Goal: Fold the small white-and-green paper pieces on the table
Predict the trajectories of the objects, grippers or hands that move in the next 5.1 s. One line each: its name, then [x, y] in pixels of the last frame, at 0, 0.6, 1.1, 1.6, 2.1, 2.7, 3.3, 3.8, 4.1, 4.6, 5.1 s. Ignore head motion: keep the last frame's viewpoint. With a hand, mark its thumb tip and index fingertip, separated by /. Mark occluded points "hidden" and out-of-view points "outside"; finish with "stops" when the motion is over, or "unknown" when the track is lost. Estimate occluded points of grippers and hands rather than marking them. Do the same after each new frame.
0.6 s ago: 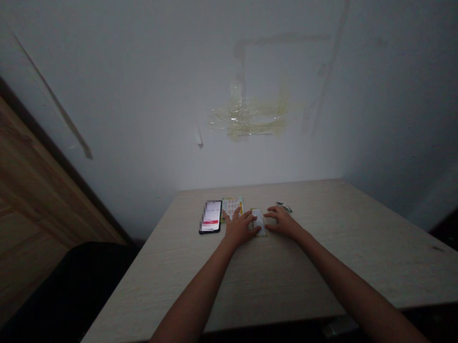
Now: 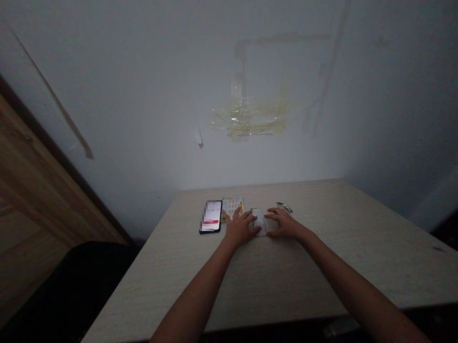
right hand: [268, 237]/[265, 217] [268, 233]/[265, 217] [269, 236]/[265, 218] [269, 230]/[268, 229] [267, 222]/[265, 222] [268, 222]/[266, 222] [265, 216]/[262, 211] [265, 215]/[262, 209] [265, 218]/[263, 210] [267, 227]/[263, 216] [267, 228]/[264, 219]

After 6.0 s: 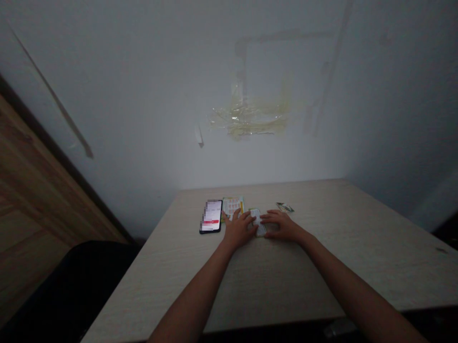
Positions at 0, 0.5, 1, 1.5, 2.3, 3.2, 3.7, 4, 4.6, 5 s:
right hand: [267, 237]/[261, 224] [268, 231]/[262, 223] [267, 229]/[262, 222] [263, 228]/[262, 224] [261, 229]/[262, 222] [270, 223]/[260, 213] [273, 223]/[260, 215] [272, 224]/[264, 220] [268, 235]/[264, 220] [273, 226]/[265, 218]

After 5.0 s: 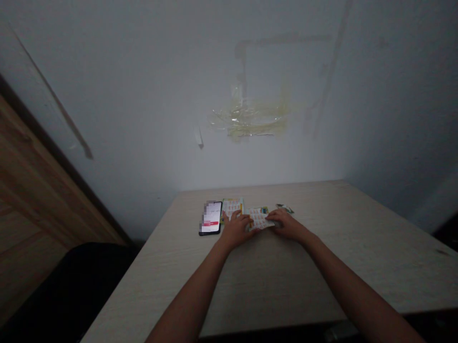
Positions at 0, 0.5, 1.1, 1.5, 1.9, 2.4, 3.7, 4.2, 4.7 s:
left hand: [258, 231]/[255, 223] [254, 226]/[251, 223] [252, 222]/[250, 225] [252, 224]/[257, 220] [258, 228]/[258, 222] stops
right hand: [272, 228]/[265, 220] [270, 221]/[270, 222] [268, 221]/[272, 218] [267, 225]/[262, 222] [268, 228]/[263, 225] [266, 226]/[264, 225] [262, 221]/[264, 218] [263, 219]/[265, 218] [262, 217]/[263, 217]

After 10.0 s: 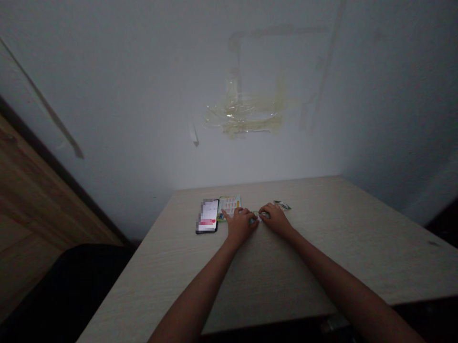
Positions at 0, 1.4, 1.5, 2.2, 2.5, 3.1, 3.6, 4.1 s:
right hand: [261, 216]/[259, 214] [262, 217]/[259, 217] [262, 217]/[260, 217] [264, 222]/[261, 222] [264, 221]/[262, 221] [265, 217]/[266, 217] [269, 215]/[269, 214] [268, 215]/[267, 213]

